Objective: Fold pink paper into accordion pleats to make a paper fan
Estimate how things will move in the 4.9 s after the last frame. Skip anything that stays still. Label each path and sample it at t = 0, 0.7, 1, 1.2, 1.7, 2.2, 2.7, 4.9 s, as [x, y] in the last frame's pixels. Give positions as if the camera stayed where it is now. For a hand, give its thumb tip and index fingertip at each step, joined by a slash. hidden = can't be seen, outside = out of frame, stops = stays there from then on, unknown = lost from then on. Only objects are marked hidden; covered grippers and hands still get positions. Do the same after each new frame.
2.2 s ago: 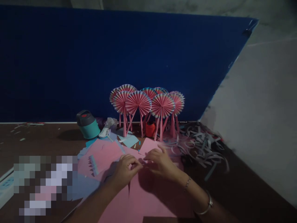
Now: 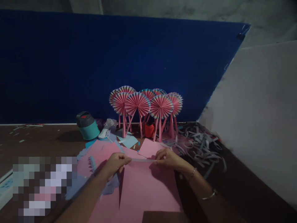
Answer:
pink paper sheet: [149, 185] [148, 173] [148, 170] [148, 167] [148, 164] [146, 175] [146, 177] [149, 183]
white tape backing strip: [143, 160] [144, 152] [144, 150] [145, 148] [145, 146] [159, 153] hidden hidden
left hand: [132, 158]/[127, 163] [127, 152]/[123, 158] [127, 155]/[123, 155] [125, 155]/[124, 155] [127, 152]/[125, 154] [131, 157]/[131, 158] [129, 159]/[132, 159] [128, 167]/[127, 159]
right hand: [153, 163]/[157, 166] [162, 151]/[164, 154] [164, 147]/[166, 152] [165, 144]/[169, 150] [166, 139]/[167, 145] [133, 155]/[132, 157] [133, 156]/[134, 159] unknown

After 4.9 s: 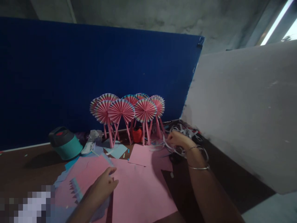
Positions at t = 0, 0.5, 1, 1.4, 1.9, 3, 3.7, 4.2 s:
white tape backing strip: hidden [175, 134] [166, 144] hidden hidden hidden hidden hidden
left hand: [118, 180]/[117, 171] [119, 176]/[119, 168] [137, 196]/[142, 192] [139, 197]/[142, 196] [138, 195]/[142, 196] [115, 171]/[117, 174] [114, 173]/[115, 177] [113, 175]/[114, 179]

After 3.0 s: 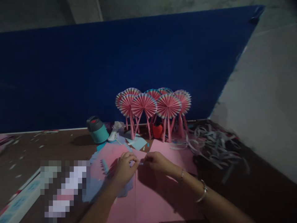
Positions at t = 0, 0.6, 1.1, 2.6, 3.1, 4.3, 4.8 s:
left hand: [137, 161]/[138, 164] [135, 162]/[136, 166] [134, 164]/[135, 168] [134, 164]/[135, 167] [132, 165]/[134, 167] [150, 185]/[158, 185] [141, 169]/[143, 173]

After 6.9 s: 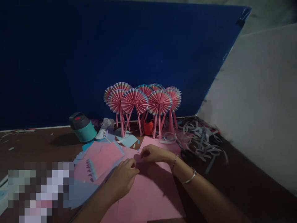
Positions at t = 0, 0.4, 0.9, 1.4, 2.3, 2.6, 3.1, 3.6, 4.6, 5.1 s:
light blue paper strip: [141, 164] [141, 164] [141, 164] [141, 164] [142, 163] [142, 163] [143, 163] [145, 164] [147, 164] [149, 163]
left hand: [135, 173]/[138, 178] [135, 174]/[140, 176] [136, 174]/[140, 176] [136, 174]/[140, 176] [135, 171]/[138, 175] [136, 173]/[137, 176] [135, 174]/[137, 175] [136, 174]/[137, 175] [135, 174]/[140, 172] [135, 173]/[139, 167]
right hand: [145, 162]/[140, 160] [146, 163]/[141, 160] [146, 163]/[141, 161] [146, 163]/[141, 161] [145, 164]/[141, 162] [145, 163]/[141, 162] [149, 162]/[144, 161] [151, 162]/[146, 161] [157, 158]/[155, 158] [159, 165]/[158, 164]

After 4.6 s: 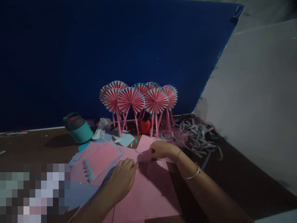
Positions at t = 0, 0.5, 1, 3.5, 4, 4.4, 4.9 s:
pink paper sheet: [146, 188] [146, 188] [147, 186] [131, 157] [133, 158] [134, 158] [137, 160]
light blue paper strip: [145, 162] [146, 162] [146, 161] [149, 147] [151, 149] [152, 149] [153, 150]
black-handled scissors: [183, 151] [183, 151] [183, 151] [181, 147] [180, 148] [171, 146] [148, 139]
left hand: [133, 173]/[137, 171] [132, 172]/[137, 166] [127, 185]/[140, 174] [118, 154]/[116, 152] [121, 155]/[119, 152] [122, 156]/[120, 153] [124, 158]/[123, 154]
right hand: [154, 156]/[153, 156] [156, 162]/[156, 162] [155, 158]/[158, 161] [182, 151]/[182, 149] [182, 155]/[178, 152] [178, 157]/[171, 153] [154, 152]/[147, 148]

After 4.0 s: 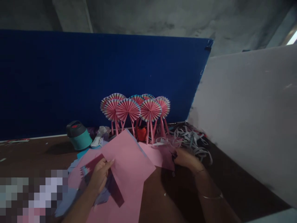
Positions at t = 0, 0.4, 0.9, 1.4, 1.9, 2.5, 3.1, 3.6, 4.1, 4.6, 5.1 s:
pink paper sheet: [128, 161] [129, 161] [131, 163] stops
black-handled scissors: [174, 154] [165, 152] [143, 145] stops
left hand: [117, 159]/[115, 157] [118, 159]/[116, 158] [120, 162]/[119, 159] stops
right hand: [176, 161]/[172, 159] [169, 161]/[164, 158] [147, 156]/[142, 153] stops

